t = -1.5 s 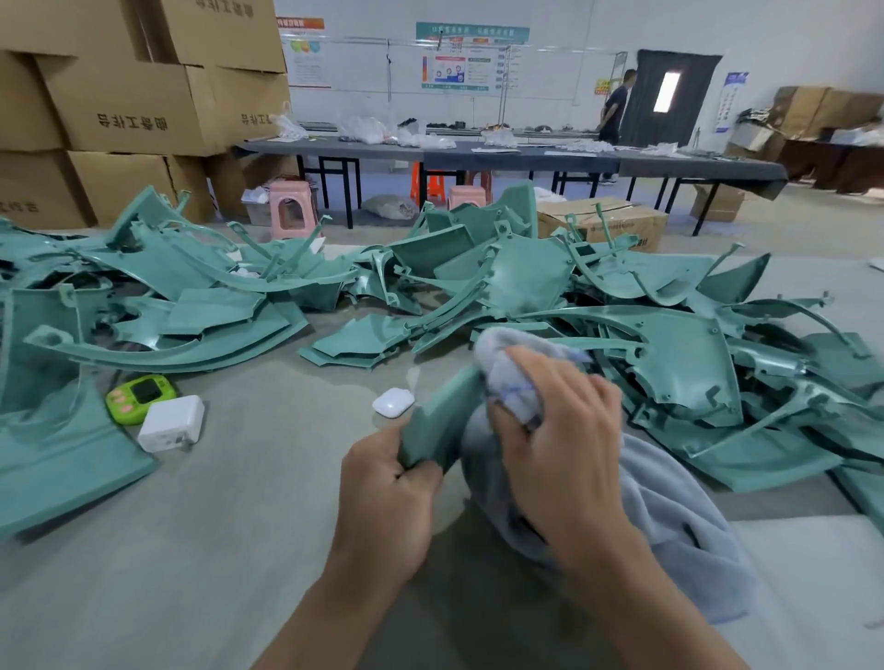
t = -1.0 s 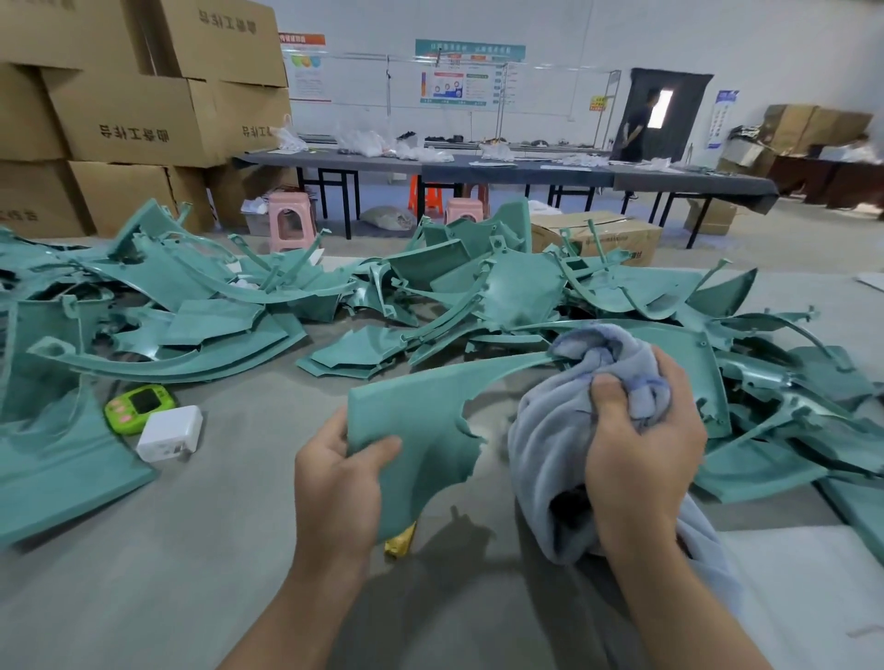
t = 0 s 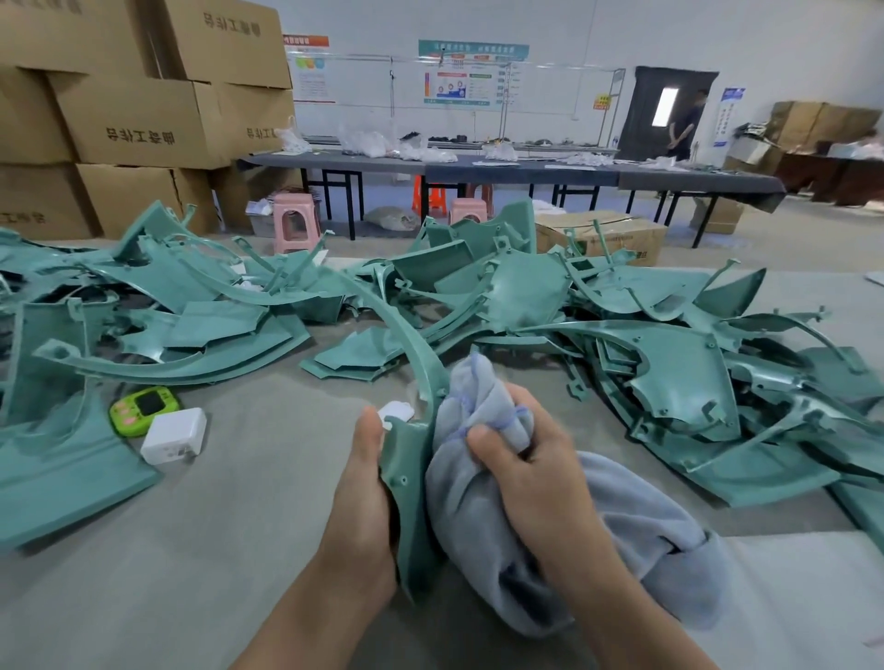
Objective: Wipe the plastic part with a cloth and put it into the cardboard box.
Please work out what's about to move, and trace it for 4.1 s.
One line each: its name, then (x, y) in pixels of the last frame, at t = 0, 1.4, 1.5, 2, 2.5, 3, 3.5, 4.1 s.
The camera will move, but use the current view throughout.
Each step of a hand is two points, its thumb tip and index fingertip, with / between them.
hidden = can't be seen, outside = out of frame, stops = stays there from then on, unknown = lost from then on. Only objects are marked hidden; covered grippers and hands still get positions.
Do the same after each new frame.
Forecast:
green plastic part: (412, 463) (381, 451) (380, 468) (396, 484) (404, 487) (452, 417) (482, 445) (440, 438)
blue-grey cloth: (504, 518) (573, 504) (572, 508) (582, 511) (529, 543) (526, 509) (567, 483) (531, 509)
left hand: (399, 405)/(475, 412) (392, 456)/(466, 418) (389, 460)/(465, 416) (397, 457)/(464, 409) (378, 471)/(458, 426) (443, 456)/(442, 450) (459, 486)/(432, 488) (431, 465)/(418, 449)
right hand: (470, 431)/(465, 409) (409, 511)/(395, 480) (409, 493)/(400, 471) (440, 440)/(425, 412) (474, 460)/(480, 445) (520, 429)/(525, 437) (585, 387)/(567, 388) (516, 425)/(512, 429)

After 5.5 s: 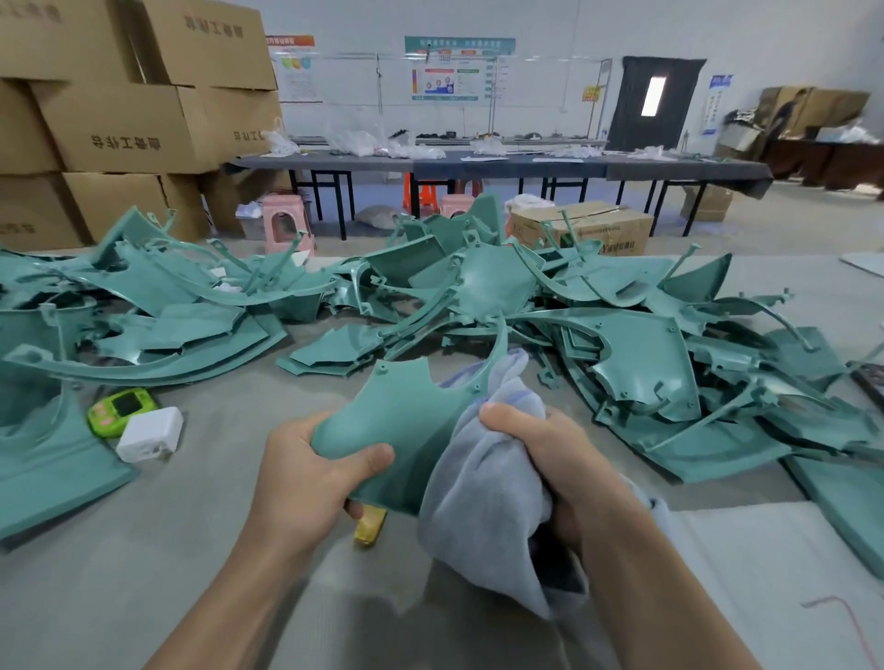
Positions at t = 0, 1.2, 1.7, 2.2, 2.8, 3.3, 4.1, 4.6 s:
green plastic part: (405, 428) (362, 406) (435, 437) (413, 478) (412, 493) (730, 588) hidden hidden
blue-grey cloth: (490, 497) (482, 488) (580, 498) (474, 479) stops
left hand: (393, 451)/(381, 426) (356, 431)/(356, 387) (398, 466)/(441, 406) (372, 420)/(378, 384) (355, 405)/(396, 439) (690, 575)/(656, 437) unknown
right hand: (479, 411)/(476, 430) (482, 391)/(474, 403) (434, 382)/(413, 410) (422, 441)/(406, 439) (430, 497)/(407, 488) (730, 614)/(691, 576) unknown

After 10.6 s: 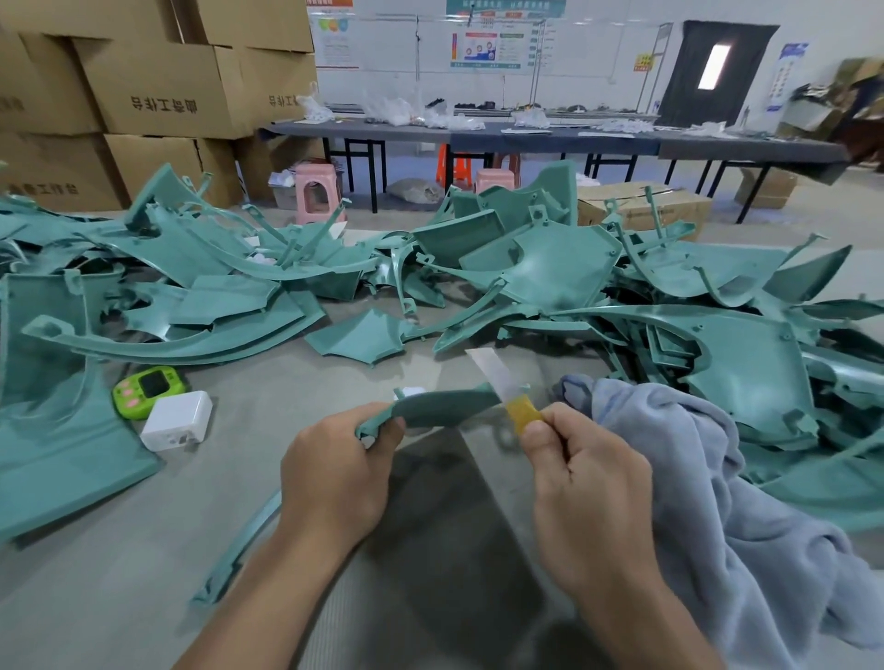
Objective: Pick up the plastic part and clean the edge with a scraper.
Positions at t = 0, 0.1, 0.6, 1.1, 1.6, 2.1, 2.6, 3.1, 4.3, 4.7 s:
green plastic part: (435, 407) (441, 405) (440, 403) (432, 412) (477, 382) (479, 426) (450, 406) (442, 412) (496, 460) (452, 442)
yellow-handled scraper: (514, 401) (549, 395) (541, 390) (511, 397) (559, 375) (530, 385) (536, 397) (478, 422) (558, 392) (527, 404)
left hand: (392, 413)/(402, 438) (392, 411)/(396, 443) (390, 410)/(395, 433) (410, 413)/(372, 470) (442, 474)/(406, 391) (450, 452)/(458, 422) (433, 428)/(417, 457) (430, 429)/(412, 476) (438, 456)/(482, 433) (418, 444)/(413, 361)
right hand: (540, 412)/(544, 459) (564, 408)/(568, 456) (559, 418)/(559, 450) (508, 423)/(499, 438) (550, 401)/(535, 410) (530, 413)/(505, 421) (548, 415)/(541, 459) (496, 441)/(486, 461) (557, 416)/(548, 420) (531, 430)/(523, 441)

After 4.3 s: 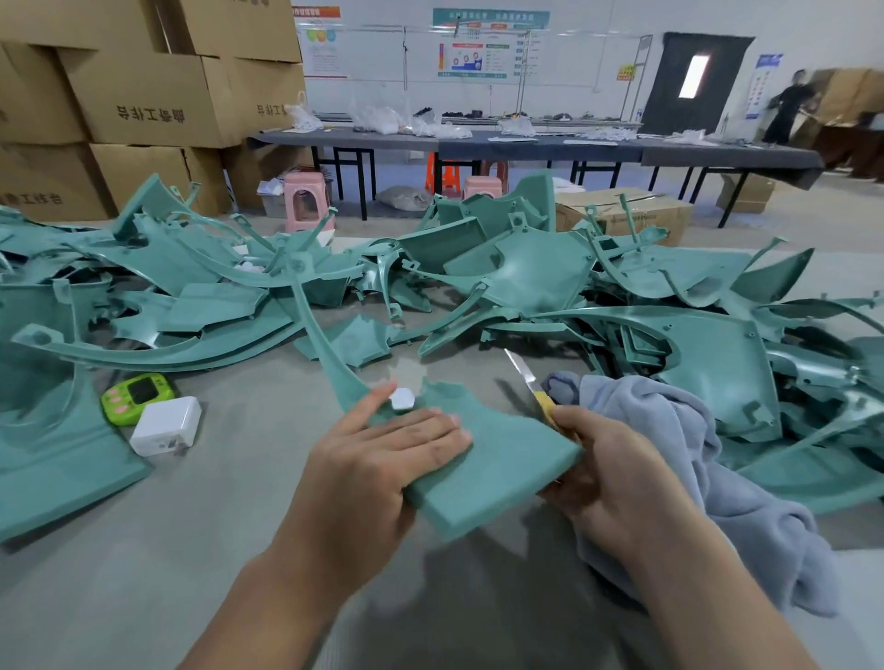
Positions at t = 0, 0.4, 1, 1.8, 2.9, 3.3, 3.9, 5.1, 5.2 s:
green plastic part: (477, 456) (435, 440) (404, 374) (438, 437) (413, 418) (407, 446) (402, 453) (395, 437) (394, 440)
yellow-handled scraper: (536, 391) (507, 403) (452, 421) (474, 397) (568, 390) (506, 389) (567, 373) (473, 419) (477, 421)
left hand: (421, 453)/(463, 430) (402, 442)/(396, 362) (379, 403)/(399, 397) (421, 464)/(418, 385) (381, 460)/(403, 456) (373, 435)/(385, 441) (368, 433)/(380, 436) (365, 429)/(375, 443) (365, 431)/(375, 445)
right hand: (536, 414)/(526, 417) (511, 428)/(503, 438) (446, 447)/(426, 468) (477, 415)/(474, 454) (577, 405)/(572, 442) (512, 405)/(512, 433) (571, 386)/(569, 425) (490, 435)/(489, 457) (494, 432)/(498, 454)

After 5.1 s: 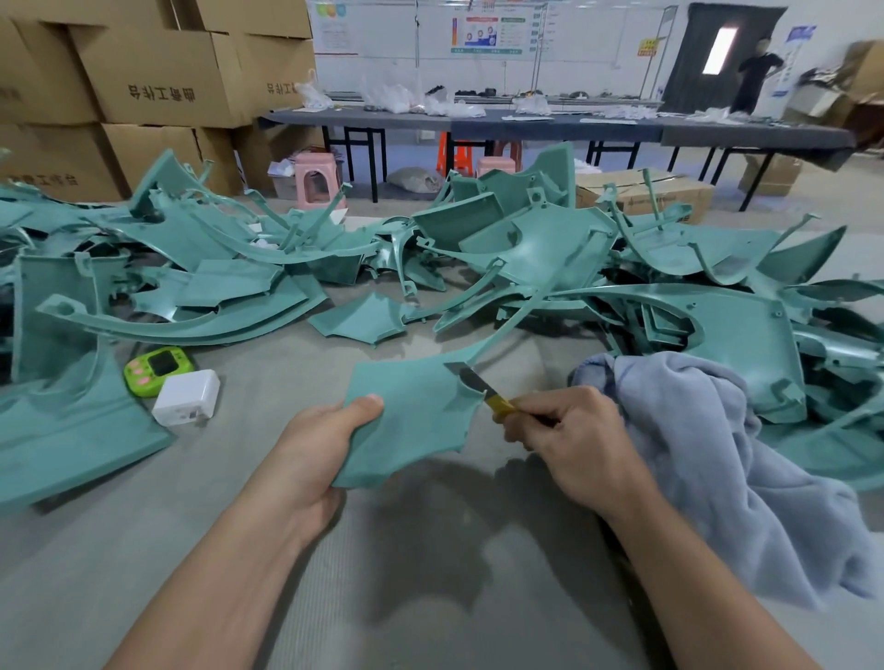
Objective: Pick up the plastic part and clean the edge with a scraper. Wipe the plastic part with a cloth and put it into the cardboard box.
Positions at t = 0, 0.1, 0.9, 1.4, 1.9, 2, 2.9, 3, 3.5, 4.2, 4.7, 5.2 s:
blue-grey cloth: (711, 470) (711, 470) (711, 470) (711, 470) (711, 470) (711, 470) (711, 470) (770, 498) (609, 469) (614, 482) (682, 498) (604, 471)
green plastic part: (410, 412) (410, 415) (394, 366) (399, 365) (381, 379) (388, 386) (348, 371) (358, 376) (405, 352) (418, 416) (462, 420) (469, 414)
yellow-handled scraper: (489, 395) (493, 398) (484, 395) (479, 403) (466, 402) (483, 402) (497, 481) stops
left hand: (381, 403)/(390, 417) (381, 405)/(391, 419) (363, 378)/(362, 408) (372, 377)/(369, 406) (350, 373)/(361, 372) (360, 380)/(369, 382) (319, 370)/(327, 359) (330, 373)/(337, 361) (415, 402)/(423, 366) (437, 422)/(454, 407) (457, 461)/(461, 446) (433, 460)/(454, 442)
right hand: (506, 411)/(505, 433) (510, 409)/(514, 430) (486, 415)/(474, 447) (476, 418)/(463, 453) (476, 418)/(490, 451) (492, 409)/(497, 434) (574, 377)/(582, 358) (613, 404)/(629, 366) (445, 406)/(441, 379) (447, 413)/(430, 324) (523, 378)/(542, 315) (632, 350)/(626, 340)

